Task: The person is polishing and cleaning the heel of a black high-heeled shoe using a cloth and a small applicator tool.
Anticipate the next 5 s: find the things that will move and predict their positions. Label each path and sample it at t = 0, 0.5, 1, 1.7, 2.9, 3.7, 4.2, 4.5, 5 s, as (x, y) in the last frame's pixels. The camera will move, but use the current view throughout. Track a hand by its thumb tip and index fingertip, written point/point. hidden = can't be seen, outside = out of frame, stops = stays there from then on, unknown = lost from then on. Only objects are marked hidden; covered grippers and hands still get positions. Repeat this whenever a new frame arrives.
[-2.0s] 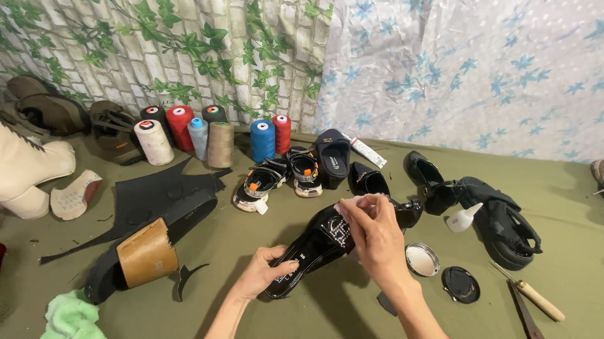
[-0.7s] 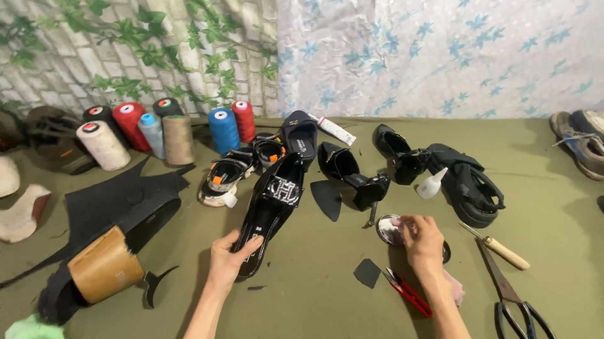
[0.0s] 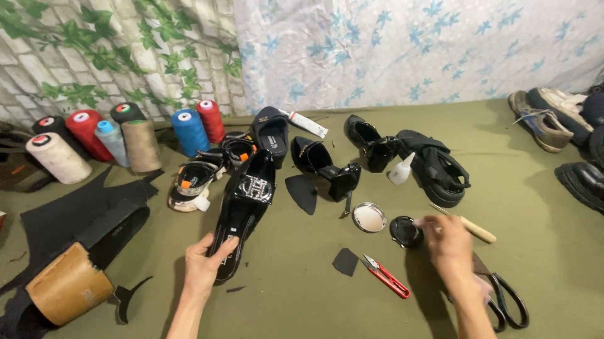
black patent high-heeled mule with silver buckle: (243, 213) (252, 214) (265, 212) (268, 230) (265, 228) (263, 236) (264, 233) (265, 231) (264, 219)
pink polishing cloth: (482, 288) (469, 286) (442, 292) (279, 254) (280, 253) (268, 250) (277, 248) (279, 248) (308, 241)
left hand: (235, 242)/(234, 235) (241, 242)/(240, 235) (250, 246)/(245, 239) (256, 255)/(252, 237) (248, 254)/(246, 240) (255, 252)/(252, 237) (255, 251)/(253, 235) (255, 251)/(252, 236) (247, 246)/(244, 236)
right hand: (421, 224)/(422, 223) (408, 231)/(410, 230) (417, 228)/(418, 229) (303, 206)/(300, 199) (298, 214)/(297, 203) (276, 231)/(270, 217) (292, 218)/(294, 204) (295, 217)/(298, 204) (337, 207)/(335, 199)

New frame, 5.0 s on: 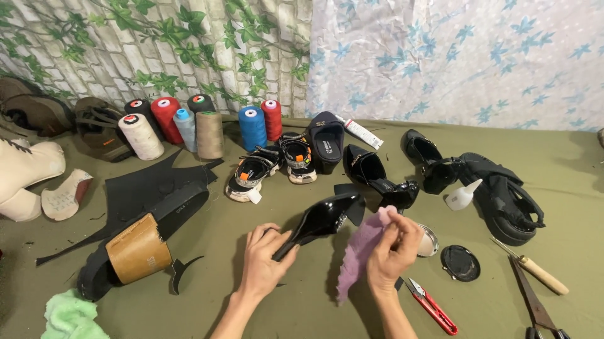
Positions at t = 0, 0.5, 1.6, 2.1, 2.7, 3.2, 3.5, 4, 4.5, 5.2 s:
black patent high-heeled mule with silver buckle: (316, 222) (318, 230) (309, 225) (304, 220) (299, 218) (271, 201) (263, 198) (271, 197) (266, 206) (258, 216)
pink polishing cloth: (359, 252) (340, 265) (333, 246) (311, 231) (296, 236) (307, 243) (311, 243) stops
left hand: (296, 246)/(294, 235) (301, 255)/(300, 240) (290, 244)/(303, 245) (286, 237)/(294, 242) (281, 232)/(294, 237) (259, 219)/(278, 215) (255, 222)/(275, 212) (265, 226)/(287, 224) (271, 237)/(286, 216) (267, 225)/(286, 218)
right hand: (394, 223)/(393, 215) (363, 224)/(361, 210) (353, 214)/(354, 206) (318, 248)/(309, 236) (302, 252)/(292, 239) (318, 249)/(314, 234) (288, 263)/(280, 243) (301, 256)/(302, 233) (310, 251)/(308, 231) (288, 263)/(292, 247)

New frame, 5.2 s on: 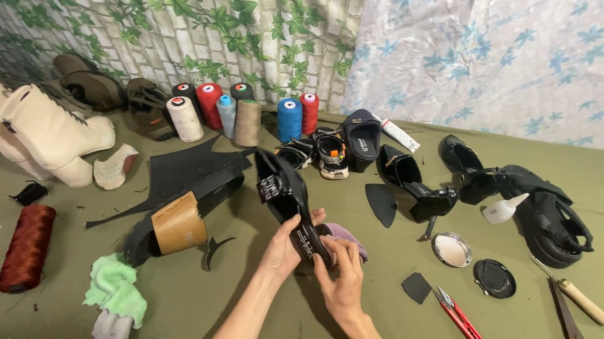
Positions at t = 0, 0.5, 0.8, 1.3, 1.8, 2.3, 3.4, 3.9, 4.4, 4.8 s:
black patent high-heeled mule with silver buckle: (291, 205) (290, 203) (280, 204) (282, 218) (294, 219) (290, 222) (287, 219) stops
pink polishing cloth: (343, 237) (350, 238) (346, 235) (334, 232) (342, 233) (343, 234) (339, 227) (344, 244) (461, 308) outside
left hand: (299, 215)/(317, 211) (322, 229)/(309, 231) (306, 229)/(296, 200) (306, 229)/(303, 208) (316, 236)/(320, 219) (310, 231)/(315, 217) (307, 233)/(311, 219) (303, 233)/(305, 216) (309, 235)/(309, 217) (308, 238)/(309, 220)
right hand: (318, 255)/(323, 240) (316, 255)/(322, 243) (340, 247)/(333, 234) (336, 244)/(334, 237) (337, 245)/(323, 236) (329, 248)/(326, 253) (337, 243)/(330, 234) (355, 252)/(347, 248) unknown

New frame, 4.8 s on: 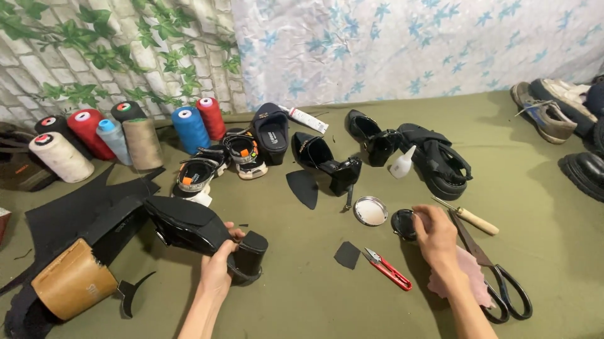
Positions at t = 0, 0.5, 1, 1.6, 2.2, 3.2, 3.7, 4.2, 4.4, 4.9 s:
black patent high-heeled mule with silver buckle: (206, 232) (205, 234) (206, 232) (208, 234) (202, 228) (203, 217) (205, 217) (207, 217) (203, 218) (203, 224)
pink polishing cloth: (467, 277) (469, 277) (469, 278) (335, 282) (265, 292) (262, 299) (267, 291) (265, 292) (262, 301) (266, 288)
left hand: (236, 245)/(232, 227) (237, 246)/(234, 227) (238, 246)/(234, 227) (237, 241)/(233, 227) (242, 238)/(225, 218) (236, 230)/(234, 230) (236, 232)/(236, 230) (236, 231)/(237, 230) (231, 231)/(223, 216) (225, 234)/(223, 215)
right hand: (417, 218)/(415, 211) (418, 227)/(415, 222) (420, 226)/(420, 221) (309, 237)/(314, 234) (254, 243)/(255, 236) (251, 253)/(242, 241) (260, 246)/(249, 233) (264, 244)/(259, 232) (256, 251)/(243, 242) (270, 241)/(263, 233)

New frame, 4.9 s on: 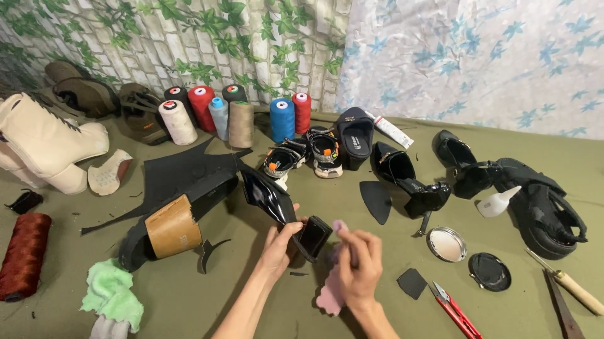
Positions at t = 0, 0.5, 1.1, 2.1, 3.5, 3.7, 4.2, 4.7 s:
black patent high-heeled mule with silver buckle: (281, 209) (281, 220) (291, 226) (286, 217) (314, 246) (315, 251) (318, 259) (307, 243)
pink polishing cloth: (331, 287) (311, 258) (326, 287) (309, 249) (339, 282) (346, 281) (356, 272) (361, 258)
left hand: (300, 224)/(300, 205) (290, 218)/(303, 204) (309, 232)/(319, 210) (316, 245)/(304, 242) (316, 237)/(323, 238) (318, 244)/(300, 246) (318, 256)/(319, 253) (302, 239)/(308, 257)
right hand: (344, 244)/(339, 234) (323, 263)/(316, 253) (336, 250)/(329, 246) (321, 263)/(310, 253) (351, 238)/(346, 221) (361, 235)/(357, 217) (372, 230)/(369, 213) (386, 230)/(383, 212)

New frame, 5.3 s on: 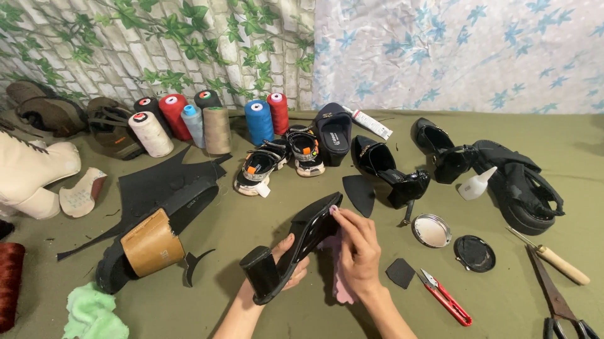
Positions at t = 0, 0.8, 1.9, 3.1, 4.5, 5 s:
black patent high-heeled mule with silver buckle: (296, 245) (291, 240) (294, 244) (291, 242) (280, 233) (281, 224)
pink polishing cloth: (340, 268) (337, 240) (314, 232) (336, 257) stops
left hand: (293, 236)/(303, 254) (291, 232)/(297, 256) (296, 240)/(306, 237) (286, 239)/(293, 257) (282, 248)/(303, 240) (266, 221)/(296, 224)
right hand: (351, 233)/(339, 213) (312, 253)/(307, 231) (326, 250)/(315, 231) (351, 238)/(352, 217) (354, 234)/(346, 217) (361, 232)/(355, 214)

